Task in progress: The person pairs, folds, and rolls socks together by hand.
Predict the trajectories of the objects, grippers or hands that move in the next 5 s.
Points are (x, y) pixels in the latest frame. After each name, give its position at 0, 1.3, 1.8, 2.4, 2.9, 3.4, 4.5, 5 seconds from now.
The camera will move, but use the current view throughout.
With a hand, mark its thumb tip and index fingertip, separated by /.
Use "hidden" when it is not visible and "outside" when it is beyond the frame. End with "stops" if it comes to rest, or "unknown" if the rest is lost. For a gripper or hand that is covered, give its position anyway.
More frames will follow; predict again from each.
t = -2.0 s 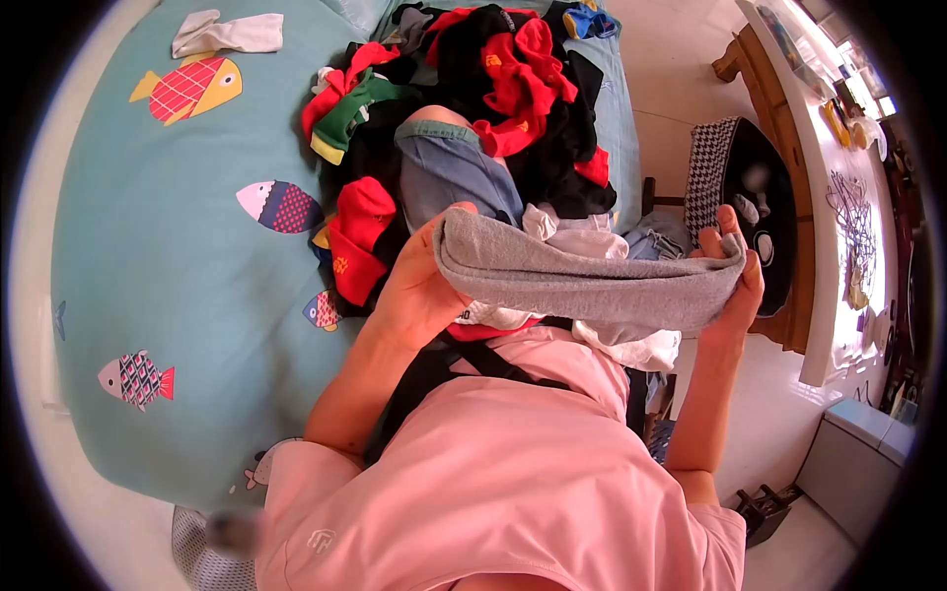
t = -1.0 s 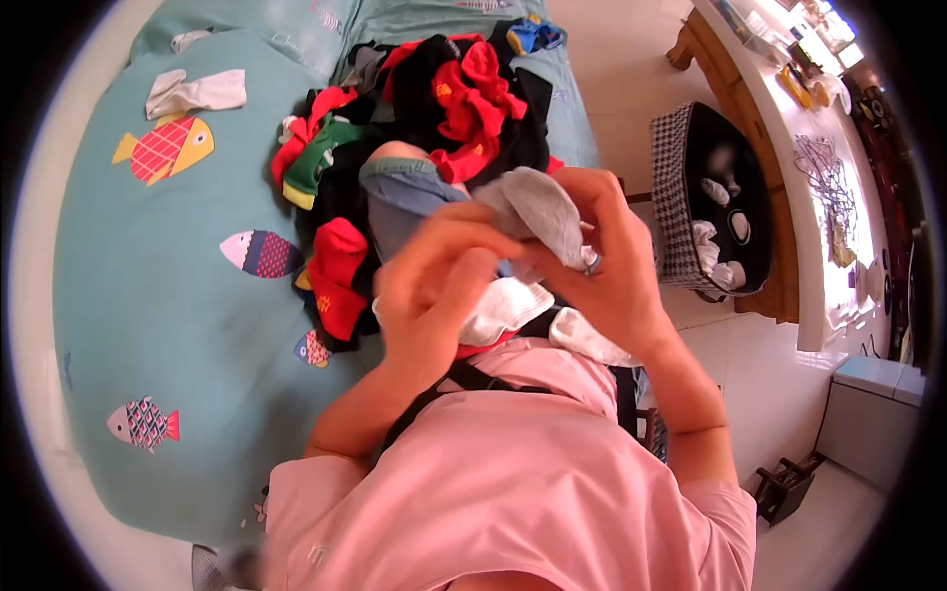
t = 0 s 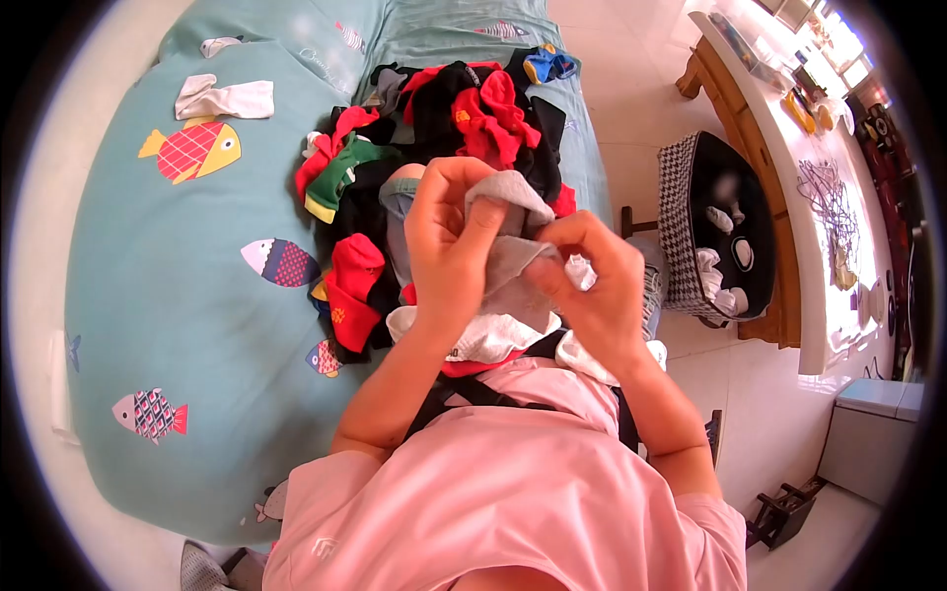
gray sock pair: (513, 244) (566, 261) (560, 259) (544, 228) (517, 273) (514, 296) (487, 186) (469, 182)
left hand: (502, 191)/(489, 177) (522, 223)/(504, 188) (504, 231)/(519, 182) (533, 224)/(545, 189) (515, 239)/(530, 196) (510, 254)/(545, 222) (451, 175)/(451, 140) (405, 165)/(420, 127)
right hand: (519, 267)/(545, 242) (609, 213)/(603, 227) (604, 234)/(603, 239) (565, 220)/(565, 150) (585, 249)/(591, 222) (569, 251)/(567, 239) (503, 297)/(526, 228) (562, 265)/(573, 237)

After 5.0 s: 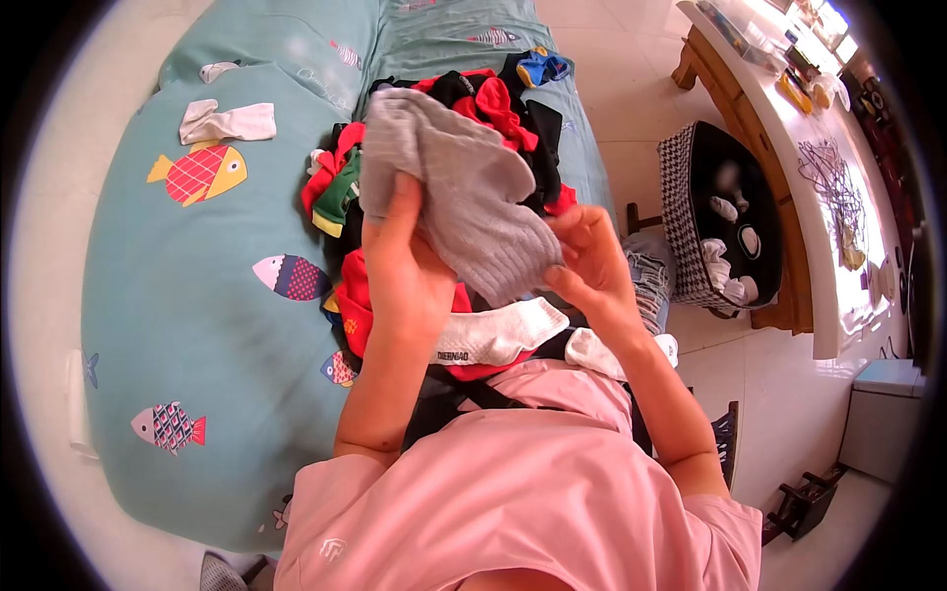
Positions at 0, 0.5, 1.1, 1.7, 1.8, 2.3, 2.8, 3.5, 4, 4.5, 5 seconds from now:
gray sock pair: (459, 189) (480, 203) (532, 238) (526, 264) (522, 247) (539, 246) (504, 253) (505, 257) (556, 231) (521, 279) (556, 259)
left hand: (397, 177)/(410, 141) (418, 178)/(422, 145) (540, 245)/(530, 186) (519, 249)/(528, 215) (501, 250)/(527, 233) (527, 265)/(504, 190) (500, 284)/(502, 222) (480, 269)/(478, 222) (544, 283)/(512, 255) (487, 223)/(496, 240) (542, 270)/(547, 246)
right hand: (554, 262)/(564, 234) (569, 222)/(583, 227) (545, 247)/(557, 181) (574, 255)/(573, 212) (581, 245)/(573, 223) (533, 286)/(557, 203) (537, 282)/(543, 257) (543, 292)/(553, 266) (536, 259)/(569, 211) (544, 282)/(522, 265) (600, 258)/(556, 250)

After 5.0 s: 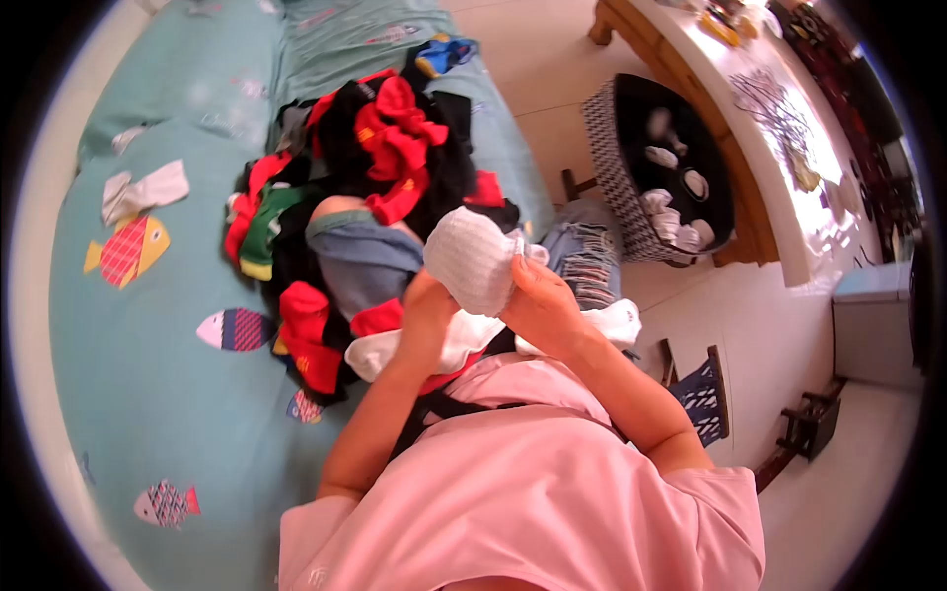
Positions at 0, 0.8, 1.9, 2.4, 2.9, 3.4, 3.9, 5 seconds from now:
gray sock pair: (473, 260) (498, 281) hidden hidden hidden hidden hidden hidden
plain black sock: hidden hidden (429, 204) (440, 343) (416, 325) (404, 317) stops
black sock with white stripes: hidden hidden hidden hidden hidden (437, 256) (421, 306) (401, 345)
left hand: (461, 275)/(466, 246) (501, 299)/(490, 265) (346, 256)/(400, 245) (393, 375)/(399, 345) (315, 341)/(321, 332) (362, 288)/(341, 244) (338, 338)/(350, 318) (387, 329)/(380, 303)
right hand: (518, 250)/(472, 251) (530, 330)/(517, 292) (400, 305)/(385, 284) (485, 313)/(478, 288) (496, 291)/(499, 283) (434, 259)/(421, 246) (474, 243)/(458, 224) (474, 241)/(473, 216)

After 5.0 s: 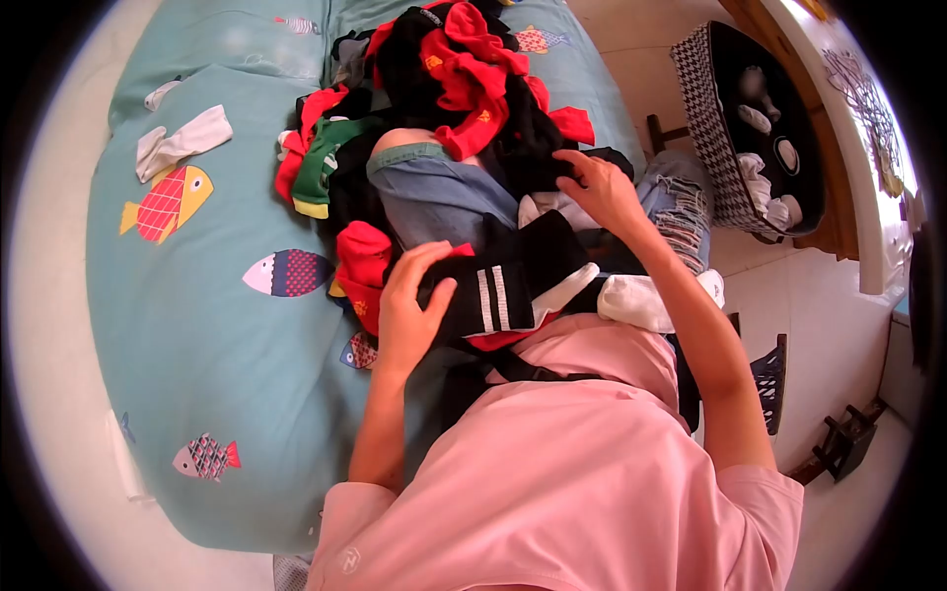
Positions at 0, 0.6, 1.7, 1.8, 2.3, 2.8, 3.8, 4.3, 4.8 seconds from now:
black sock with white stripes: (471, 298) (502, 349) stops
black sock with white lettering: hidden hidden (455, 208) (487, 258) (486, 273) (449, 250) hidden hidden (423, 225)
black sock with white lettering: hidden hidden hidden hidden hidden hidden (511, 173) (448, 231) (543, 292)
left hand: (455, 282)/(449, 251) (512, 351)/(516, 337) (361, 265)/(359, 256) (390, 302)/(403, 286) (398, 283)/(389, 277) (351, 263)/(333, 245) (510, 249)/(428, 146) (367, 228)/(405, 203) (510, 339)/(509, 303)
right hand: (560, 184)/(559, 156) (539, 158)/(541, 137) (576, 147)/(560, 128) (594, 226)/(571, 213) (569, 243)/(571, 227) (560, 192)/(557, 172) (534, 185)/(513, 161) (543, 238)/(528, 215) (560, 298)/(559, 260)

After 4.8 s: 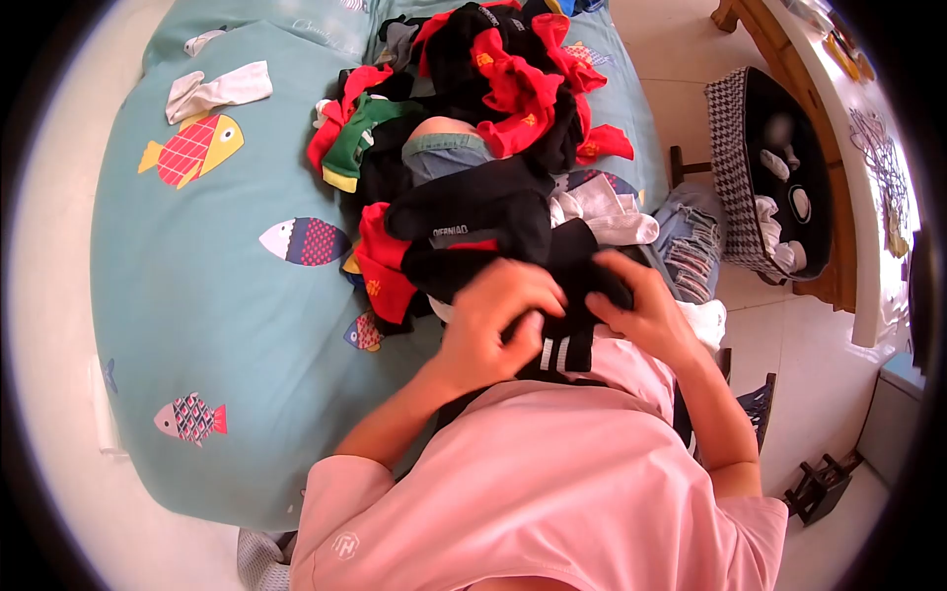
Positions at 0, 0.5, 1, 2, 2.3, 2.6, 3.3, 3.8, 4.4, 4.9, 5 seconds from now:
black sock with white lettering: (471, 210) (471, 209) (472, 209) (545, 412) (514, 369) (577, 387) (582, 318) (546, 247) (497, 218) (548, 264) (545, 277)
black sock with white lettering: (574, 293) (479, 219) (472, 209) (537, 411) (506, 367) (565, 386) (577, 315) (538, 243) (493, 215) (542, 261) (539, 274)
left hand: (537, 334)/(544, 298) (391, 234)/(397, 220) (414, 228)/(400, 218) (526, 379)/(565, 309) (532, 306)/(503, 285) (516, 332)/(540, 267) (537, 332)/(538, 257) (551, 327)/(488, 173) (496, 246)/(489, 183) (506, 256)/(536, 232) (498, 269)/(530, 245)
right hand: (589, 301)/(590, 266) (571, 167)/(573, 158) (539, 169)/(540, 169) (578, 506)/(482, 491) (540, 488)/(473, 470) (631, 426)/(559, 375) (621, 347)/(601, 289) (548, 270)/(567, 221) (566, 273)/(567, 248) (588, 213)/(597, 211) (582, 215)/(590, 216)

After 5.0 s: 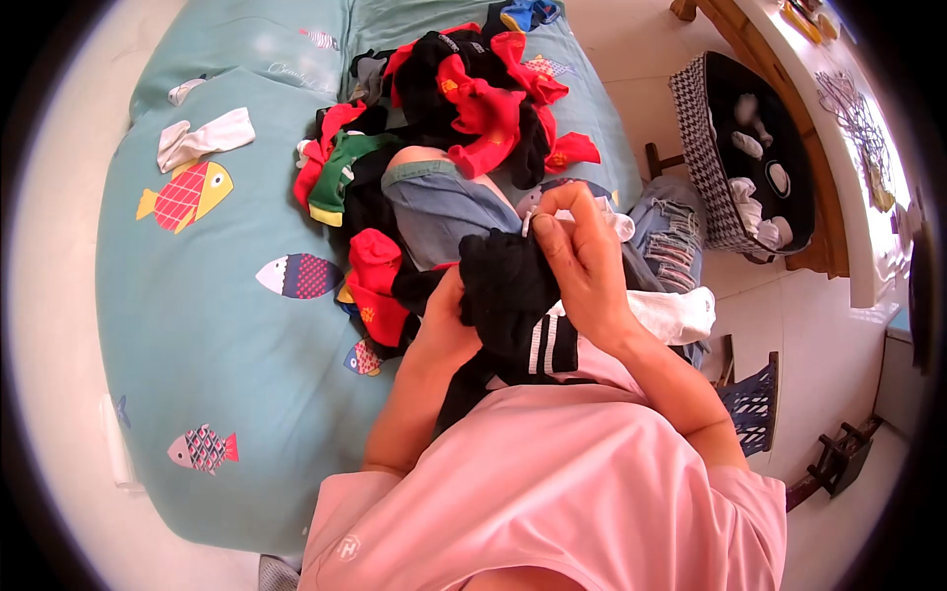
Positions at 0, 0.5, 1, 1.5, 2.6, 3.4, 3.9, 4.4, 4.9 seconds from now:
black sock with white lettering: (506, 281) (535, 291) hidden hidden hidden hidden hidden hidden hidden
black sock with white lettering: (506, 281) (535, 291) hidden hidden hidden hidden hidden hidden hidden
red sock with gold emblem: (488, 146) (488, 146) (488, 146) (488, 146) (450, 231) (465, 228) (467, 231) (437, 230) (437, 230)
red sock with gold emblem: (573, 152) (573, 152) (573, 152) (573, 152) (573, 152) (573, 152) (560, 141) (524, 231) (522, 272)
left hand: (470, 281)/(498, 255) (526, 294)/(523, 257) (454, 263)/(453, 245) (414, 273)/(409, 258) (407, 272)/(398, 245) (480, 277)/(485, 241) (476, 276)/(486, 249) (531, 284)/(498, 212) (497, 272)/(519, 235)
right hand: (536, 221)/(545, 220) (545, 306)/(542, 267) (612, 215)/(610, 203) (542, 219)/(539, 203) (528, 170)/(524, 151) (546, 244)/(541, 224) (586, 137)/(584, 122) (523, 191)/(543, 200) (573, 232)/(570, 234)

